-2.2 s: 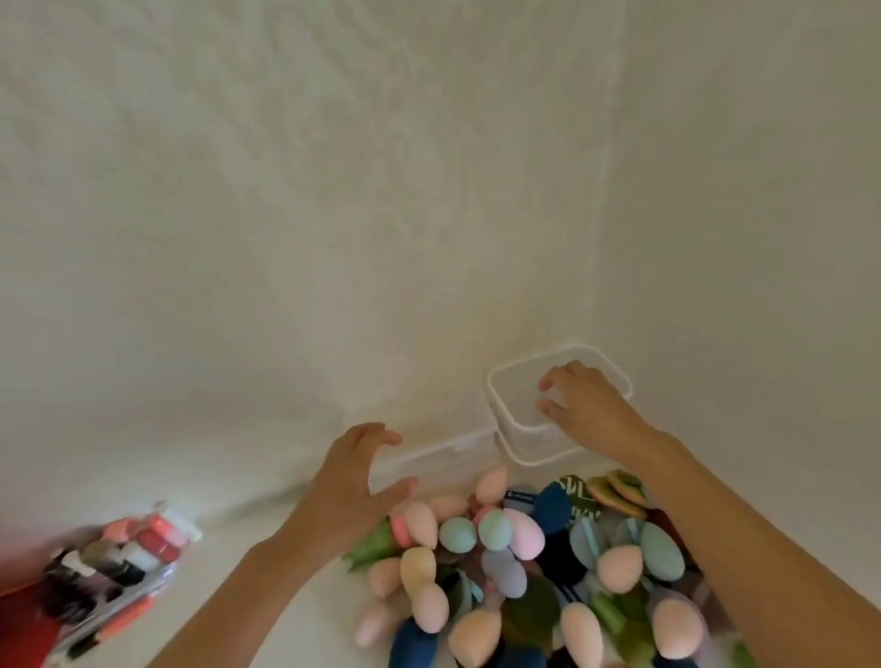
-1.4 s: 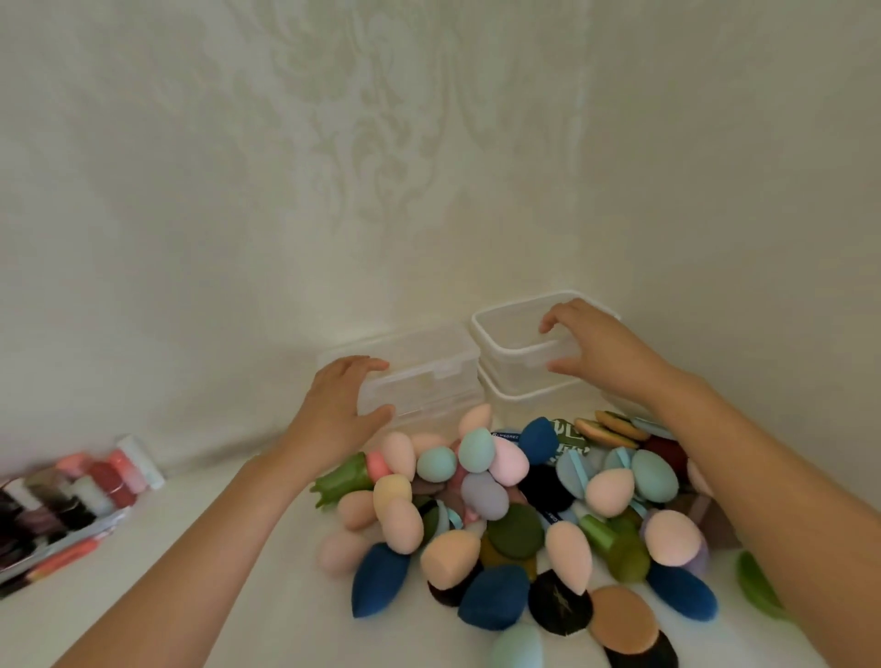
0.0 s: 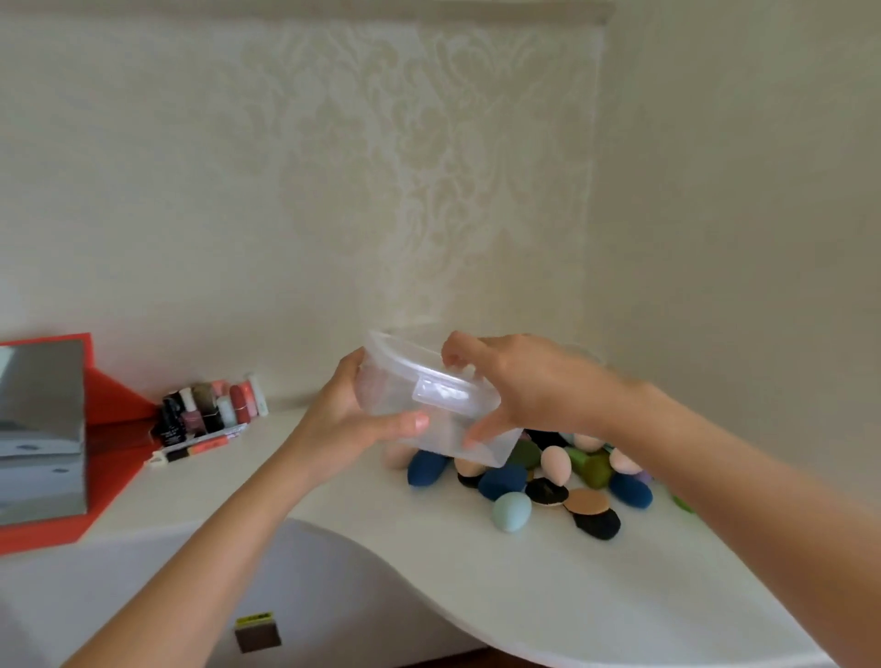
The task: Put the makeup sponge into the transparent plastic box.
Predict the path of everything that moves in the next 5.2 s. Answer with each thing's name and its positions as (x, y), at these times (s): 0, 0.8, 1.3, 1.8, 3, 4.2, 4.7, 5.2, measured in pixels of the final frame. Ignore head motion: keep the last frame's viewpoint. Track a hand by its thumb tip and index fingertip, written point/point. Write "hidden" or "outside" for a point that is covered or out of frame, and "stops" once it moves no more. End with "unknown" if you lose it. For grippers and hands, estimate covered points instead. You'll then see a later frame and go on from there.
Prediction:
transparent plastic box with hinged lid: (438, 399) (407, 505) (416, 513) (412, 514) (359, 456) (323, 450) stops
left hand: (422, 426)/(401, 353) (397, 581)/(393, 491) (404, 586)/(399, 489) (403, 587)/(407, 488) (342, 550)/(314, 432) (272, 476)/(241, 502) (496, 521)/(496, 491) (475, 505)/(478, 489)
right hand: (461, 437)/(447, 362) (438, 512)/(391, 482) (495, 570)/(451, 523) (434, 540)/(393, 501) (449, 339)/(447, 363) (479, 422)/(478, 421) (592, 457)/(594, 448) (558, 464)/(563, 444)

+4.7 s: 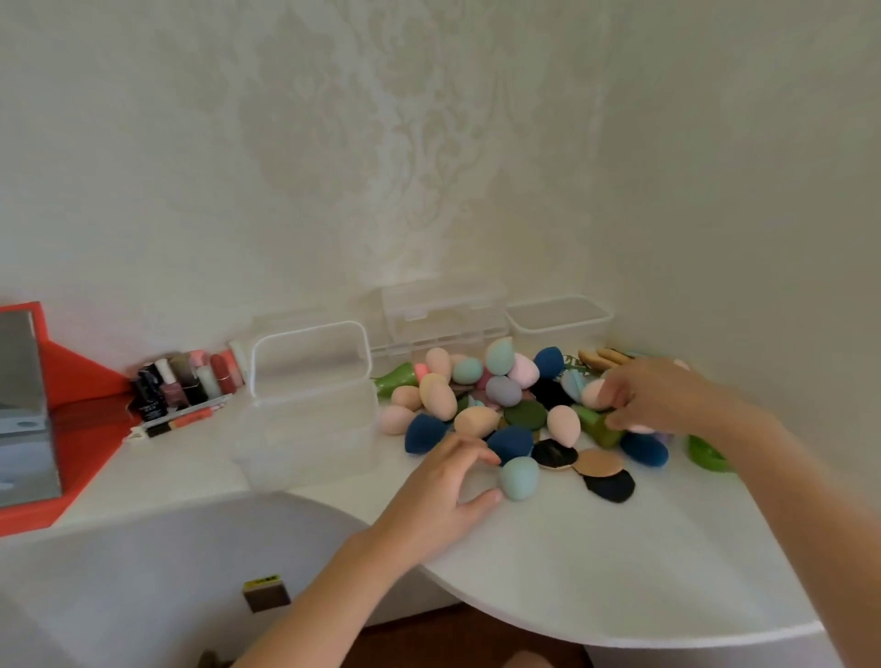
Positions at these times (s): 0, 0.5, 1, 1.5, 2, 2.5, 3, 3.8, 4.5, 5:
peach angled makeup sponge: (476, 421) (476, 421) (480, 417) (421, 379) (278, 412) (290, 489) (296, 495) (305, 505) (307, 500) (311, 500)
pale yellow makeup sponge: (432, 386) (432, 386) (432, 386) (432, 386) (432, 386) (432, 386) (432, 386) (432, 381) (321, 449) (309, 451)
left hand: (503, 488)/(501, 457) (478, 472)/(481, 455) (478, 412)/(467, 413) (417, 401)/(401, 369) (256, 413)/(253, 408) (260, 440)/(255, 431) (275, 446)/(301, 470) (273, 459)/(294, 485) (273, 454)/(300, 471) (279, 450)/(299, 475)
right hand: (605, 415)/(606, 406) (567, 425)/(572, 403) (568, 412)/(552, 394) (421, 379)/(425, 366) (266, 417)/(278, 395) (272, 472)/(280, 466) (304, 442)/(299, 437) (430, 377)/(446, 385) (322, 462)/(301, 436) (313, 467)/(303, 448)

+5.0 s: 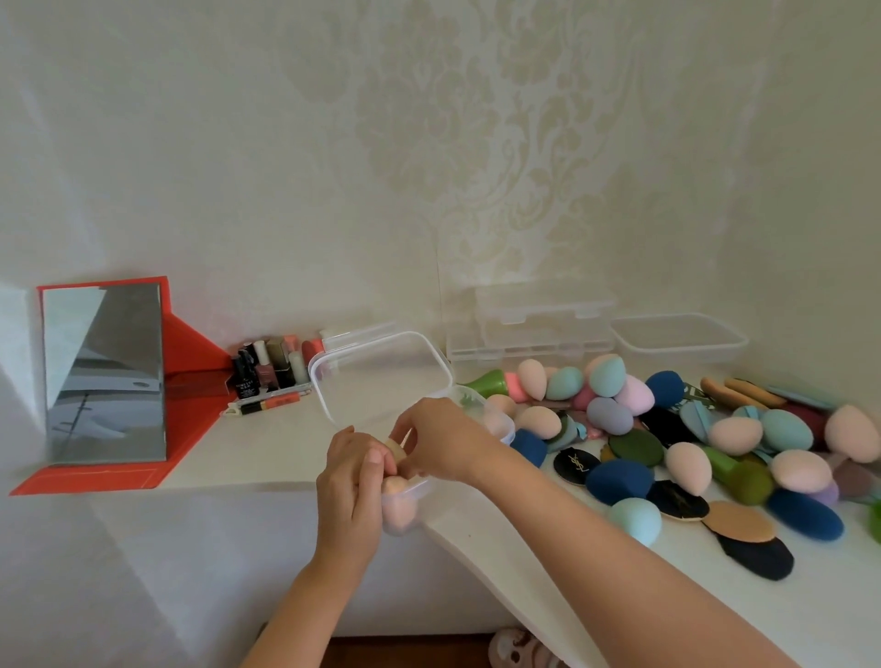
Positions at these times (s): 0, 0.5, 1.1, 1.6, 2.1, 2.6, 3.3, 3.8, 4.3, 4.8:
pale yellow makeup sponge: (394, 452) hidden hidden hidden hidden hidden (379, 475) stops
peach-pink egg makeup sponge: (538, 421) (538, 421) (538, 413) (401, 434) (383, 432) (389, 443) hidden hidden hidden hidden
left hand: (370, 448)/(388, 478) (405, 459)/(401, 473) (396, 457)/(399, 475) (395, 462)/(395, 479) (393, 460)/(394, 478) (384, 461)/(396, 475) (388, 461)/(392, 450) (397, 465)/(389, 465) (386, 474)/(397, 472) (388, 460)/(398, 469)
right hand: (398, 469)/(389, 448) (405, 454)/(388, 454) (538, 423)/(521, 398) (403, 434)/(400, 416) (383, 427)/(382, 424) (378, 450)/(394, 453) (377, 457)/(383, 465) (379, 448)/(389, 462) (417, 440)/(402, 449) (530, 468)/(518, 435)

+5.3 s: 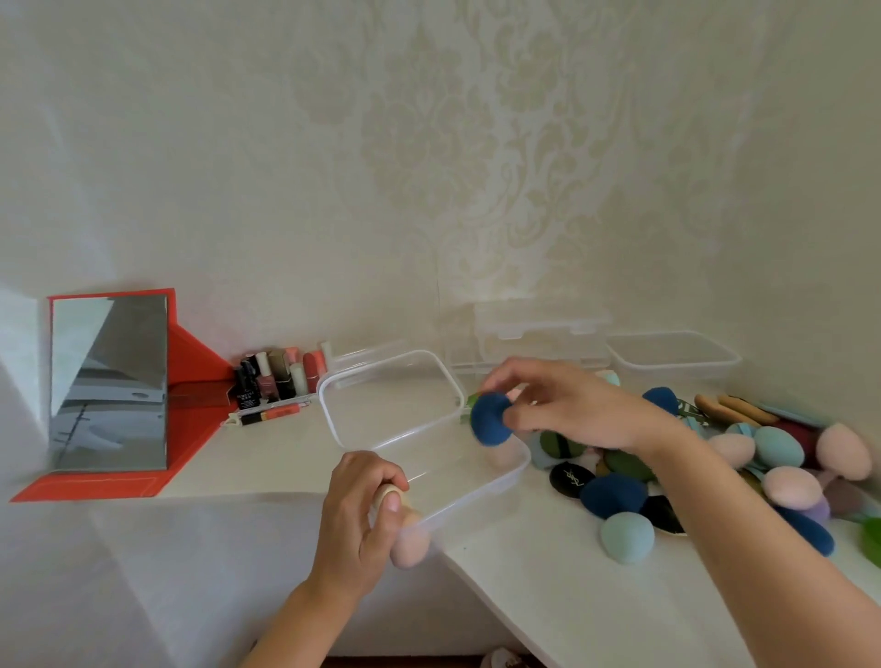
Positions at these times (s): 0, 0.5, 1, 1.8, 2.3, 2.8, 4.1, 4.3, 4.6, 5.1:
pale yellow makeup sponge: (388, 499) (390, 496) (399, 492) (405, 486) stops
dark blue teardrop makeup sponge: (491, 417) (439, 499) (443, 495) (458, 467) (458, 497) (459, 499) (454, 503) (452, 500) (453, 492) (458, 492)
dark blue angled makeup sponge: (613, 496) hidden hidden hidden hidden hidden (506, 399) (460, 414) (439, 447) (434, 463)
left hand: (392, 475)/(403, 488) (393, 474)/(402, 492) (424, 491)/(428, 480) (423, 486)/(434, 474) (425, 483)/(456, 465) (416, 482)/(466, 479) (429, 475)/(465, 475) (423, 481)/(464, 483) (426, 479)/(459, 476) (425, 487)/(431, 459)
right hand: (503, 418)/(476, 393) (455, 471)/(421, 490) (463, 471)/(438, 470) (472, 475)/(436, 474) (465, 488)/(453, 488) (467, 483)/(458, 490) (495, 409)/(499, 393) (430, 416)/(435, 396) (452, 469)/(425, 448) (436, 473)/(431, 461)

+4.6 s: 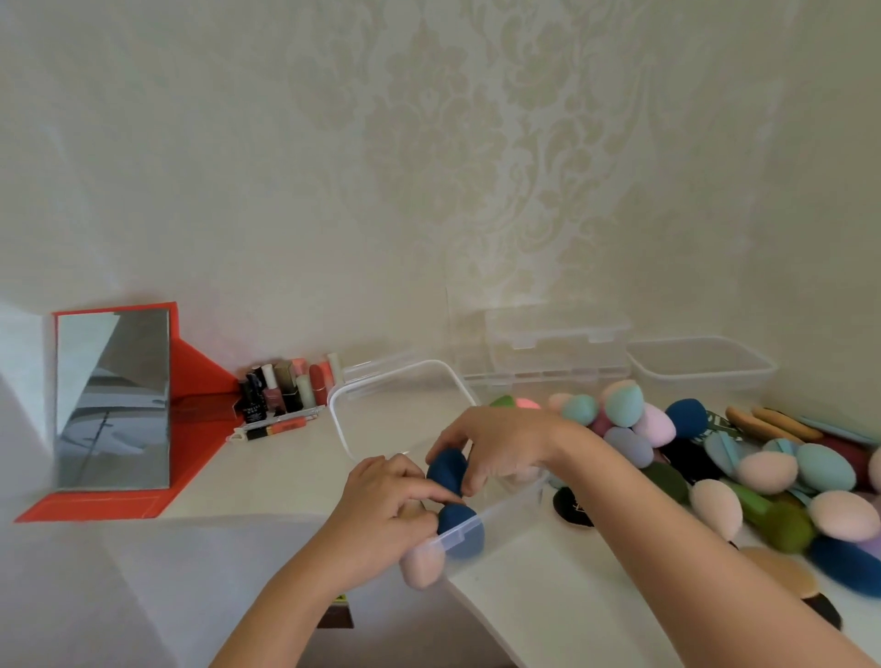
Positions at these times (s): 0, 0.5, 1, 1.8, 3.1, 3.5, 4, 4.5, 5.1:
transparent plastic box with hinged lid: (445, 472) (444, 471) (446, 470) (453, 472) (450, 474) (456, 474) (457, 472) (469, 473) (466, 472)
peach angled makeup sponge: (423, 562) (424, 561) (426, 561) (425, 560) (426, 565) (431, 565) (436, 561) stops
pale yellow makeup sponge: (414, 508) (414, 506) hidden hidden (420, 502) (428, 503) stops
dark blue teardrop makeup sponge: (460, 530) (462, 530) (466, 534) (466, 534) (469, 542) (475, 545) (478, 538) stops
dark blue angled makeup sponge: (446, 471) (439, 490) (445, 491) (446, 496) (453, 506) (462, 506) (459, 498) stops
dark blue makeup sponge: (687, 419) (687, 419) (687, 419) hidden (446, 462) (461, 463) (461, 467) stops
left hand: (434, 504)/(469, 503) (433, 513)/(438, 482) (469, 492)/(451, 465) (464, 495)/(459, 481) (476, 510)/(481, 495) (487, 505)/(487, 487) (489, 508)/(479, 477) (483, 504)/(476, 487) (474, 491)/(473, 475)
right hand: (462, 493)/(433, 469) (444, 497)/(439, 483) (466, 492)/(445, 472) (683, 404)/(683, 391) (439, 472)/(472, 474) (453, 463)/(480, 454) (440, 458)/(469, 484) (536, 388)/(509, 379) (583, 401)/(575, 389)

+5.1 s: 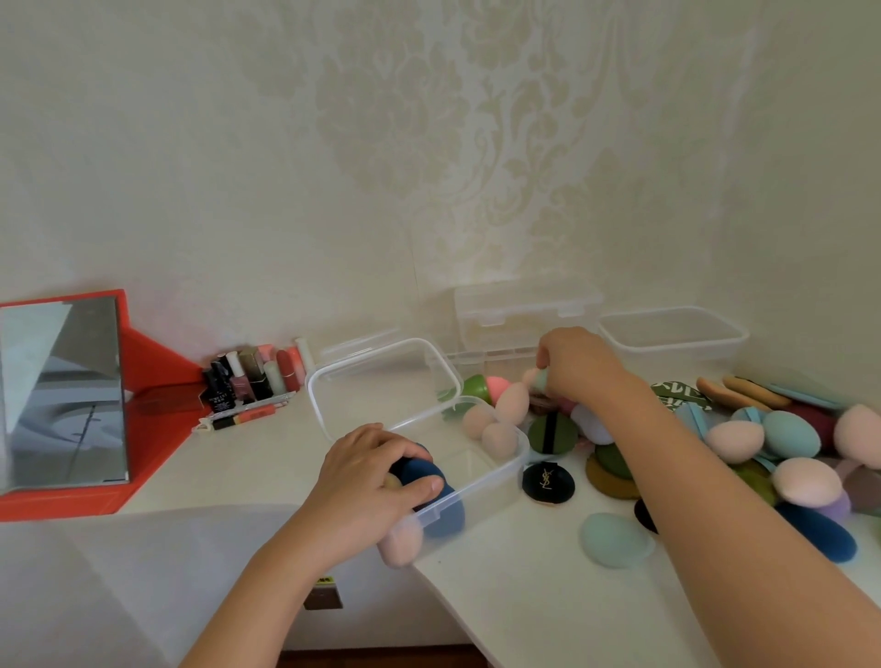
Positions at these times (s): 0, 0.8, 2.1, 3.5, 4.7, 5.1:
transparent plastic box with hinged lid: (427, 455) (414, 447) stops
peach angled makeup sponge: (401, 543) (386, 532) stops
dark blue teardrop makeup sponge: (442, 516) (428, 507) stops
dark blue angled makeup sponge: (418, 477) (408, 468) (412, 464) hidden (413, 459) (413, 458)
mint green makeup sponge: (544, 381) (450, 464) (457, 485) stops
mint green teardrop makeup sponge: (599, 379) (599, 379) (599, 379) (449, 447) (446, 456) (445, 457)
pale mint egg makeup sponge: (615, 540) (615, 540) (615, 540) hidden (617, 543) (585, 487)
left hand: (435, 474)/(435, 457) (426, 472)/(439, 452) (441, 473)/(451, 475) (441, 471)/(451, 482) (443, 469)/(452, 440) (442, 467)/(451, 440)
right hand: (552, 377)/(545, 366) (456, 476)/(437, 458) (451, 462)/(460, 472) (460, 422)/(450, 427) (590, 533)/(567, 480) (566, 494)/(573, 476)

